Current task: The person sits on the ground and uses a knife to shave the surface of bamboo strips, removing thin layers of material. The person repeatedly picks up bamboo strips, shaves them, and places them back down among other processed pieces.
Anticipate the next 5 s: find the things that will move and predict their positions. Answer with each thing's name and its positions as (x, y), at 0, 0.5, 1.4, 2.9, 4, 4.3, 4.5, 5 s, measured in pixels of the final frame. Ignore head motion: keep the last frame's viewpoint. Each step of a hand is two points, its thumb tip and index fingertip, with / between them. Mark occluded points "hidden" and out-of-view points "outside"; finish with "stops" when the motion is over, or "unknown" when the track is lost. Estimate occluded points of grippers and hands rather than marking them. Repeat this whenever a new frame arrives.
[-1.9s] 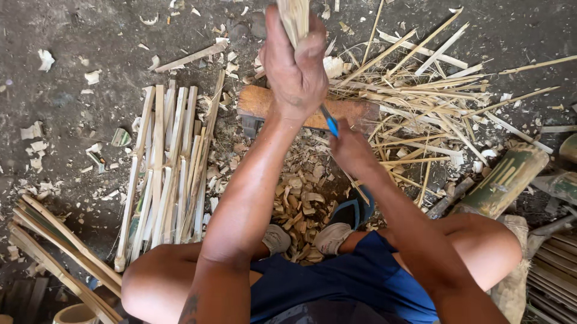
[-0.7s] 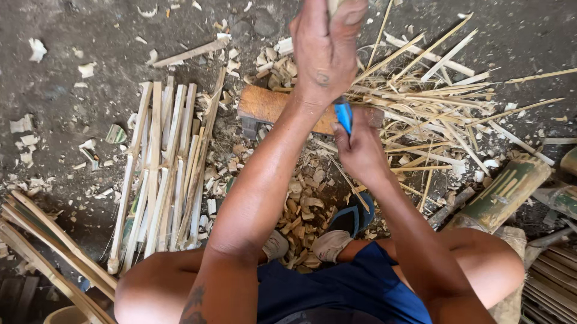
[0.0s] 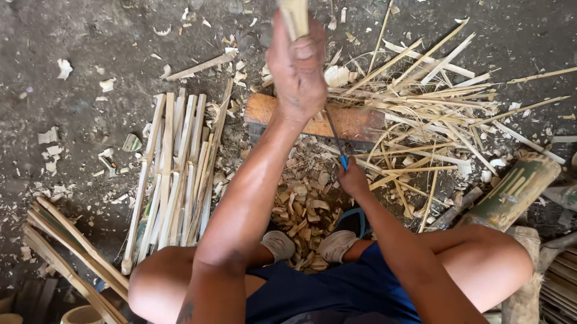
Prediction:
long knife with blue handle: (337, 142) (313, 112) (328, 146) (178, 161) (160, 212) (182, 183) (197, 147) (295, 118)
pale bamboo strip: (298, 31) (272, 51) (261, 68) (126, 160) (65, 289) (65, 289) hidden hidden
pale bamboo strip: hidden hidden hidden hidden (147, 181) (150, 174) (124, 149) (187, 111)
left hand: (300, 49)/(316, 27) (291, 60)/(293, 53) (292, 97)/(289, 89) (138, 163)/(112, 159) (158, 232)/(154, 223) (162, 218)/(157, 205) (140, 192)/(123, 183) (133, 69)/(131, 52)
right hand: (335, 163)/(343, 157) (321, 148)/(326, 138) (328, 173)/(331, 175) (216, 192)/(218, 188) (195, 230)/(200, 225) (214, 210)/(218, 206) (226, 193)/(226, 184) (302, 177)/(303, 168)

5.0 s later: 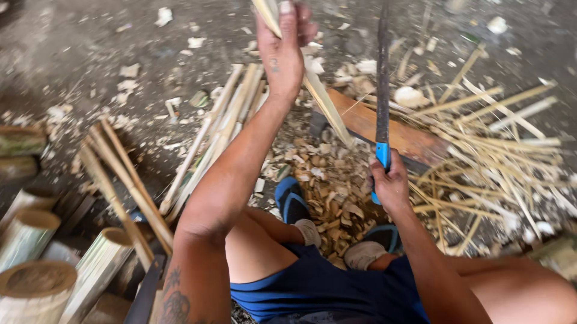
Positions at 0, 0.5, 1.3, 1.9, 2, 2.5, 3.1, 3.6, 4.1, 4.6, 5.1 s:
long knife with blue handle: (382, 103) (416, 115) (430, 124) (401, 108) (398, 105) (387, 121) (383, 113) (431, 89) (413, 94) (409, 98) (393, 136)
pale bamboo strip: (302, 67) (383, 45) (450, 31) (411, 15) (405, 19) (353, 31) (388, 26) (398, 29) (388, 30) (392, 30) (372, 42)
left hand: (290, 13)/outside (416, 15)/outside (492, 31)/outside (447, 5)/outside (439, 11)/outside (359, 29)/(367, 33) (401, 11)/(400, 6) (421, 9)/(413, 6) (401, 17)/(397, 7) (405, 15)/(402, 1) outside
right hand: (372, 160)/(374, 152) (410, 169)/(420, 155) (437, 138)/(445, 127) (400, 141)/(402, 138) (402, 132)/(401, 131) (383, 141)/(387, 142) (384, 136)/(390, 133) (418, 117)/(418, 121) (397, 129)/(400, 127) (394, 122)/(401, 118) (384, 160)/(398, 154)

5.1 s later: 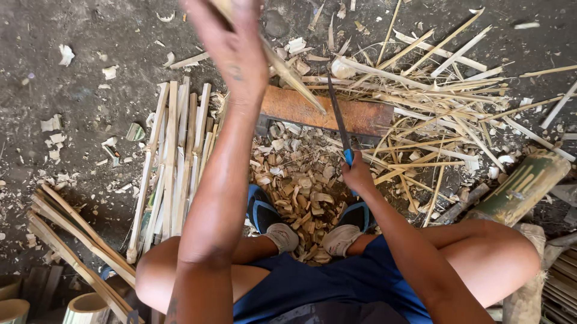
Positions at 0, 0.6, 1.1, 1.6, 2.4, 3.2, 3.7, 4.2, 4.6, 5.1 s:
long knife with blue handle: (342, 131) (319, 119) (327, 113) (310, 89) (301, 123) (302, 120) (327, 126) (331, 84) (306, 98) (297, 98)
pale bamboo strip: (269, 56) (262, 101) (281, 85) (254, 85) (219, 114) (191, 91) (171, 83) (232, 65) (236, 78) (219, 68)
left hand: (222, 2)/outside (259, 120)/(290, 90) (290, 116)/(309, 80) (251, 95)/(280, 77) (219, 123)/(236, 106) (182, 100)/(203, 79) (160, 96)/(183, 75) (246, 67)/(252, 37) (259, 77)/(270, 65) (234, 76)/(248, 62)
right hand: (339, 158)/(352, 148) (340, 167)/(344, 156) (339, 161)/(341, 149) (324, 149)/(325, 143) (317, 161)/(318, 149) (317, 146)/(321, 138) (327, 142)/(339, 127) (341, 148)/(344, 131) (328, 144)/(329, 132) (317, 143)/(321, 136)

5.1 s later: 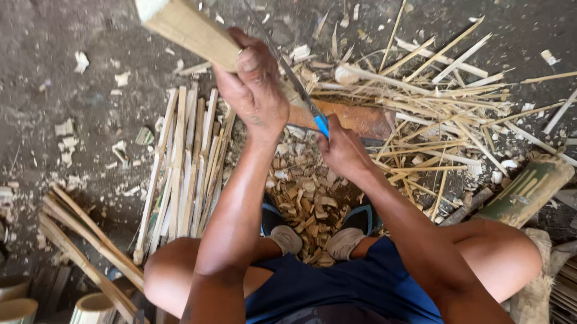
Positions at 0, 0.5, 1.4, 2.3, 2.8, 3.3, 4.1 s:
long knife with blue handle: (302, 93) (319, 102) (315, 102) (382, 138) (376, 125) (362, 111) (345, 99)
pale bamboo strip: (233, 56) (247, 44) (235, 31) (222, 33) (357, 30) (346, 146) (277, 55)
left hand: (247, 62)/(259, 51) (264, 49)/(276, 49) (244, 32)/(260, 40) (283, 73)/(274, 55) (306, 47)/(314, 32) (408, 166)/(382, 174) (263, 61)/(289, 34)
right hand: (321, 137)/(325, 130) (325, 138)/(330, 133) (322, 135)/(326, 132) (382, 155)/(390, 149) (373, 157)/(376, 157) (333, 159)/(341, 148) (354, 154)/(357, 142)

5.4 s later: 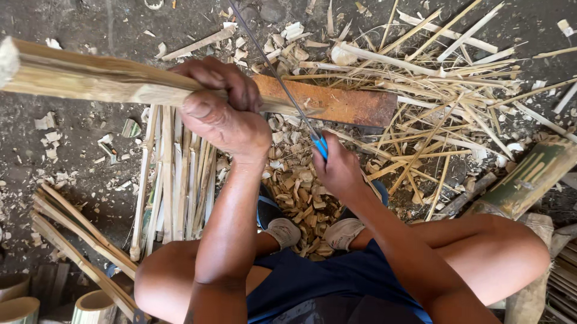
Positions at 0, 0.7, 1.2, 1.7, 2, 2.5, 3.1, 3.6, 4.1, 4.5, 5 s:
long knife with blue handle: (293, 101) (335, 119) (327, 86) (316, 104) (302, 93) (299, 107) (322, 97) (323, 120) (327, 112) (300, 105) (316, 111)
pale bamboo strip: (180, 90) (176, 79) (253, 70) (243, 74) (235, 75) (213, 71) (239, 62) (289, 54) (289, 44) (204, 57) (205, 53)
left hand: (196, 110)/(222, 86) (190, 104)/(223, 73) (287, 81)/(294, 78) (264, 80)/(280, 70) (271, 95)/(278, 85) (242, 80)/(254, 73) (270, 48)/(254, 28) (301, 43)/(294, 26) (300, 43)/(294, 21) (232, 40)/(231, 34) (244, 43)/(249, 36)
right hand: (321, 143)/(330, 128) (332, 150)/(341, 146) (334, 137)/(341, 119) (319, 140)/(328, 130) (317, 132)/(325, 116) (316, 132)/(320, 121) (335, 147)/(338, 132) (329, 138)/(328, 129) (325, 134)/(330, 123) (311, 136)/(314, 127) (318, 143)/(326, 132)

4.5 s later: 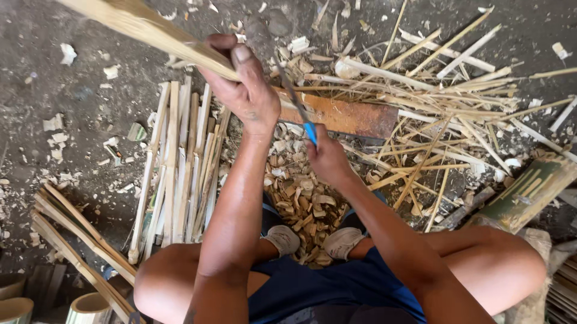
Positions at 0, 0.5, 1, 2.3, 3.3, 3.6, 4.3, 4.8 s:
long knife with blue handle: (299, 108) (315, 114) (328, 130) (232, 153) (169, 225) (184, 204) (238, 139) (339, 124)
pale bamboo strip: (207, 59) (209, 56) (203, 84) (136, 136) (71, 299) (71, 299) hidden hidden
whitish bamboo strip: hidden hidden (150, 183) (150, 183) (150, 183) (165, 178) (141, 136) (254, 76)
left hand: (236, 43)/(235, 38) (247, 46)/(252, 39) (251, 75)/(253, 71) (147, 126)/(143, 124) (147, 246)/(134, 231) (149, 233)/(146, 226) (45, 131)/(37, 108) (203, 48)/(204, 23)
right hand: (310, 139)/(313, 130) (317, 145)/(324, 135) (324, 153)/(332, 146) (262, 186)/(261, 178) (208, 241)/(218, 232) (222, 228)/(231, 220) (264, 185)/(264, 177) (343, 175)/(348, 160)

